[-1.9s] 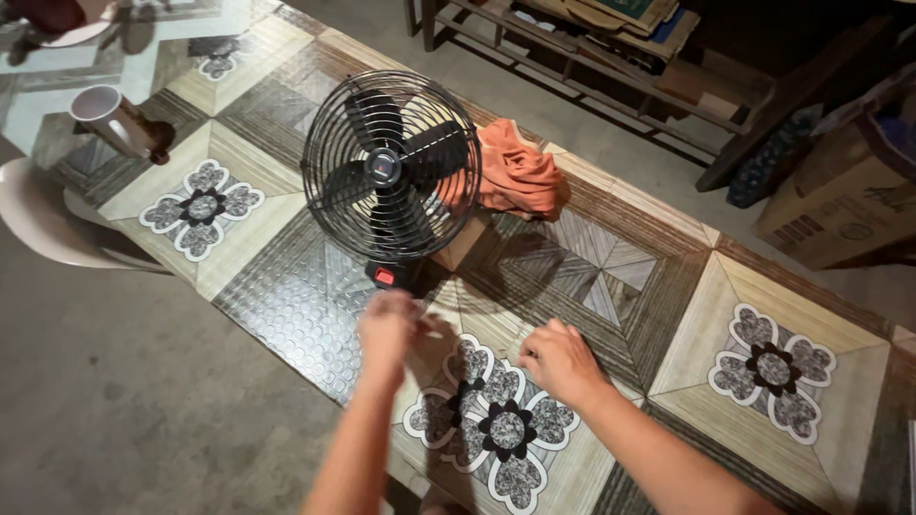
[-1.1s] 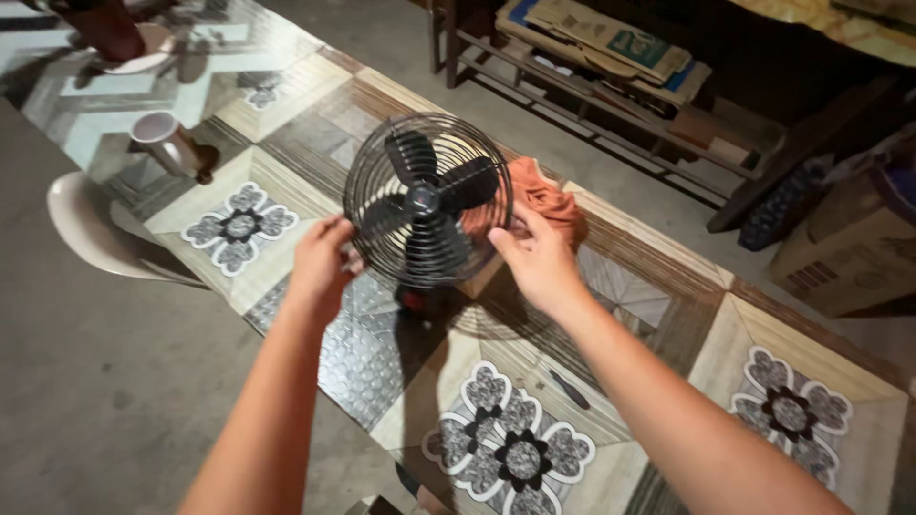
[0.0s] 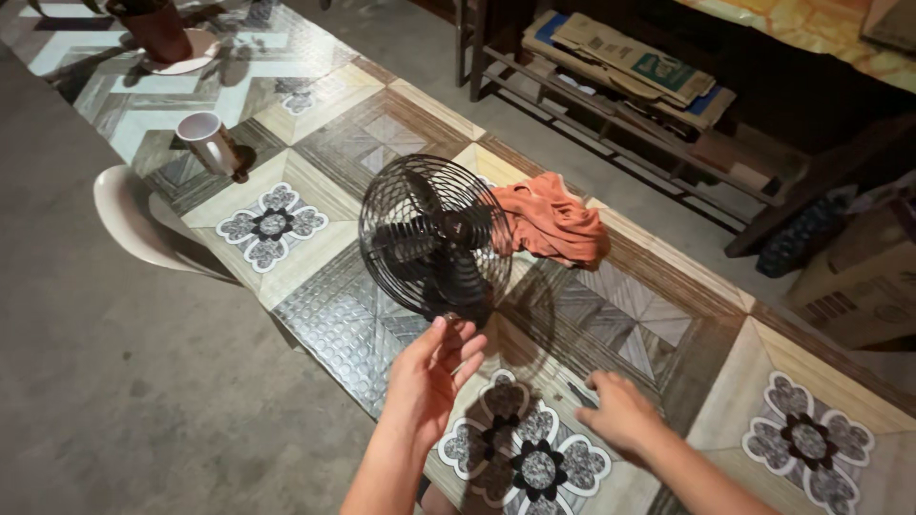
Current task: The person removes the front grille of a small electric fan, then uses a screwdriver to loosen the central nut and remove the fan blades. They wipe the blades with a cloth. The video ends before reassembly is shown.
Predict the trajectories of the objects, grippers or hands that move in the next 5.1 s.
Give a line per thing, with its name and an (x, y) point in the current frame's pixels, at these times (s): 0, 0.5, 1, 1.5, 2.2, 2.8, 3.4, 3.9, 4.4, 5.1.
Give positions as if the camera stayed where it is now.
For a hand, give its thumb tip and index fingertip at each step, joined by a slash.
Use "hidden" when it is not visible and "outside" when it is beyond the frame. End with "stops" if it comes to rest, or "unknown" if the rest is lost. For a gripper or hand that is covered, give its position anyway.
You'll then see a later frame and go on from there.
black-handled screwdriver: (581, 395) (570, 345) (531, 340) (532, 339) (523, 332) (517, 334) (507, 325) (517, 327) (509, 323) (508, 335)
left hand: (436, 323)/(457, 324) (472, 317)/(491, 317) (468, 314)/(484, 316) (471, 312)/(488, 311) (452, 276)/(456, 275) (462, 283)/(471, 287) (464, 282)/(473, 289) (469, 308)/(472, 312) (470, 314)/(485, 311) (465, 321)/(474, 319)
right hand: (581, 409)/(590, 383) (573, 358)/(576, 340) (532, 354)/(530, 336) (529, 353)/(527, 331) (518, 347)/(527, 335) (507, 335)/(521, 337) (503, 325)/(516, 332) (510, 327)/(526, 332) (509, 330)/(520, 334) (501, 345)/(513, 342)

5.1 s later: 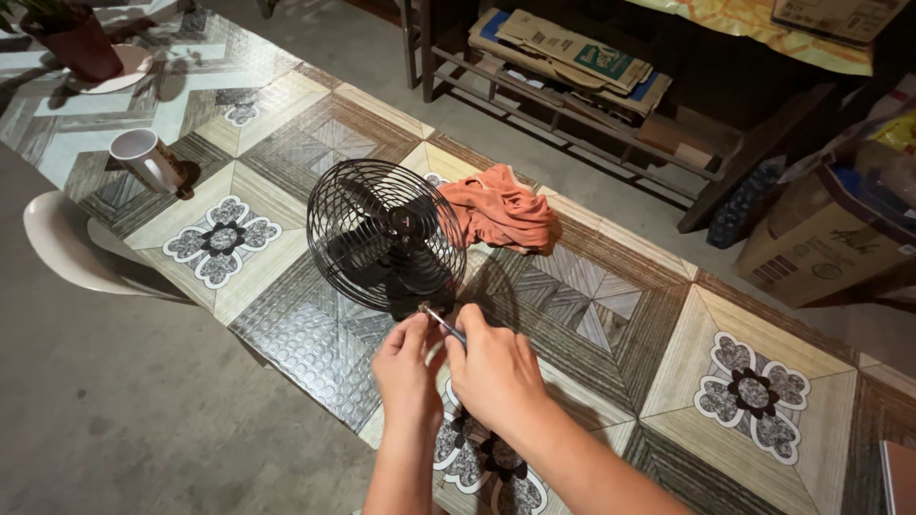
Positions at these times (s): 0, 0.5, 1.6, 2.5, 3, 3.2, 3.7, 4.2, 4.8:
black-handled screwdriver: (449, 328) (450, 328) (445, 333) (461, 322) (484, 302) (490, 302) (486, 301) (485, 300) (492, 305)
left hand: (418, 319)/(427, 317) (416, 314)/(427, 315) (413, 307)/(420, 325) (436, 296)/(440, 306) (452, 282)/(458, 291) (457, 279)/(463, 289) (456, 283)/(462, 292) (455, 281)/(461, 289) (453, 277)/(459, 285)
right hand: (452, 338)/(465, 335) (452, 336)/(455, 341) (450, 340)/(457, 339) (471, 321)/(478, 333) (493, 302)/(494, 311) (491, 306)/(498, 308) (494, 296)/(497, 309) (498, 293)/(501, 301) (490, 309)/(502, 312)

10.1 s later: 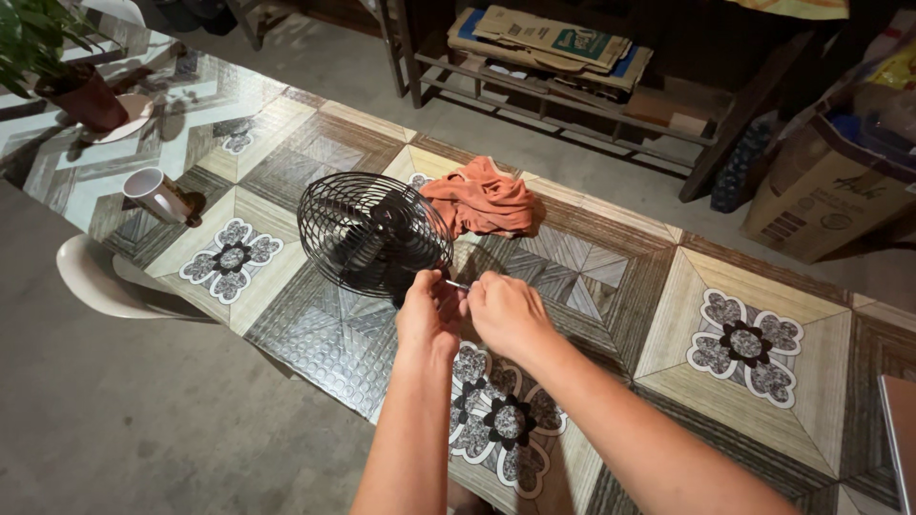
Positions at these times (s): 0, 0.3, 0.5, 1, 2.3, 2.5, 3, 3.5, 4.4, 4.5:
black-handled screwdriver: (462, 288) (459, 286) (464, 292) (536, 309) (463, 281) (464, 278) (463, 280) (476, 271) (485, 303) (489, 307)
left hand: (431, 273)/(439, 280) (432, 271)/(438, 281) (429, 274)/(438, 280) (434, 278)/(441, 285) (433, 285)/(447, 285) (436, 286)/(450, 287) (434, 282)/(445, 279) (435, 287)/(443, 284) (467, 375)/(463, 373) (480, 381)/(474, 380)
right hand: (472, 281)/(478, 295) (469, 291)/(482, 293) (466, 293)/(480, 288) (522, 312)/(531, 297) (448, 288)/(445, 287) (452, 286)/(445, 286) (454, 286)/(449, 277) (463, 278)/(457, 273) (479, 308)/(481, 300) (494, 316)/(492, 305)

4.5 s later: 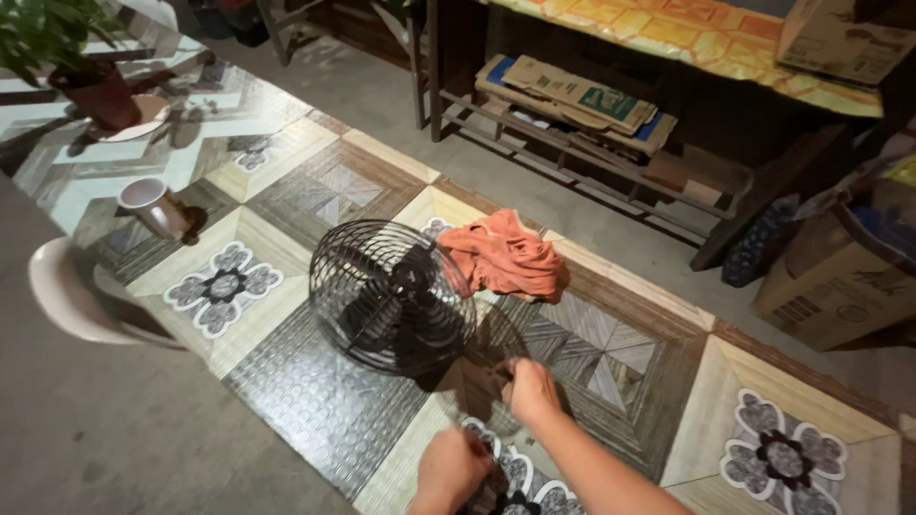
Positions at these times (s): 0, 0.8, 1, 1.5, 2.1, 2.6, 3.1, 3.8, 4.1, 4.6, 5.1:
small black electric fan: (394, 305) (394, 305) (394, 305) (394, 305) (382, 306) (374, 303) (377, 311) (379, 310) (379, 314) (378, 310) (382, 300)
round wire front grille: (404, 288) (404, 288) (404, 288) (404, 288) (391, 288) (380, 287) (383, 297) (384, 298) (384, 300) (381, 296) (388, 289)
black-handled screwdriver: (502, 372) (587, 445) (602, 448) (593, 434) hidden hidden hidden hidden hidden hidden hidden
left hand: (489, 461)/(482, 457) (491, 437)/(478, 428) (429, 404)/(383, 387) (385, 357)/(328, 335) (324, 333)/(299, 291) (278, 293)/(270, 269) (294, 310)/(283, 312) (296, 313)/(292, 329) (295, 318)/(294, 333) (298, 319)/(284, 337) (300, 309)/(292, 317)
right hand: (507, 384)/(505, 370) (569, 444)/(569, 432) (595, 450)/(595, 434) (581, 434)/(582, 407) (424, 313)/(426, 284) (431, 274)/(443, 246) (439, 270)/(440, 264) (450, 263)/(447, 271) (439, 267)/(447, 265) (439, 258)/(443, 268) (456, 239)/(459, 239)

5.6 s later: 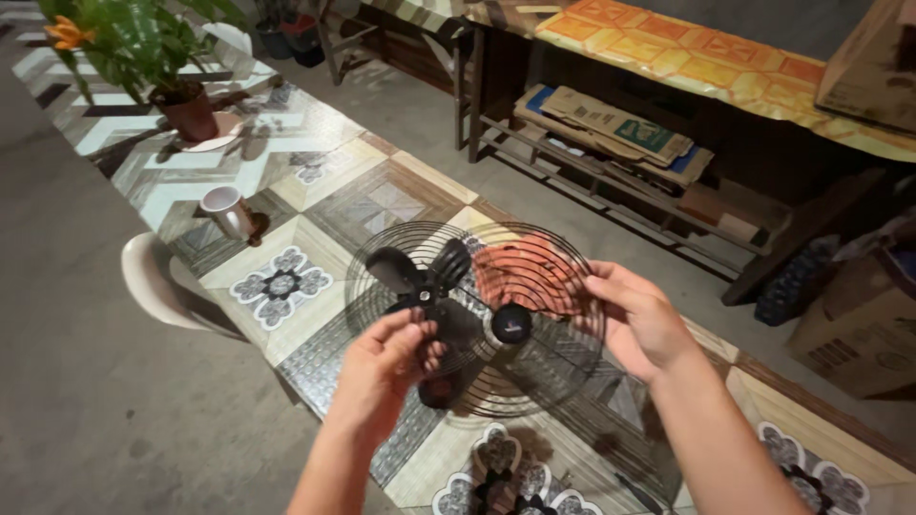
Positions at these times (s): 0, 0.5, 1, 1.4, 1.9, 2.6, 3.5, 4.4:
small black electric fan: (424, 305) (424, 305) (424, 305) (424, 305) (424, 305) (416, 305) (413, 282) (413, 282)
round wire front grille: (511, 322) (624, 313) (662, 302) (643, 321) (617, 368) (609, 391) stops
black-handled screwdriver: (638, 492) (638, 492) (638, 492) (638, 492) (638, 492) (638, 492) hidden (533, 344)
left hand: (411, 332)/(417, 317) (522, 298)/(531, 287) (583, 284)/(607, 267) (584, 334)/(588, 287) (506, 372)/(500, 361) (460, 392)/(419, 372) (346, 317)/(324, 293) (401, 299)/(361, 258)
right hand: (598, 280)/(582, 272) (720, 292)/(696, 288) (664, 378)/(628, 367) (722, 353)/(743, 320) (685, 370)/(672, 365) (663, 413)/(667, 406) (640, 463)/(645, 460) (540, 373)/(551, 369)

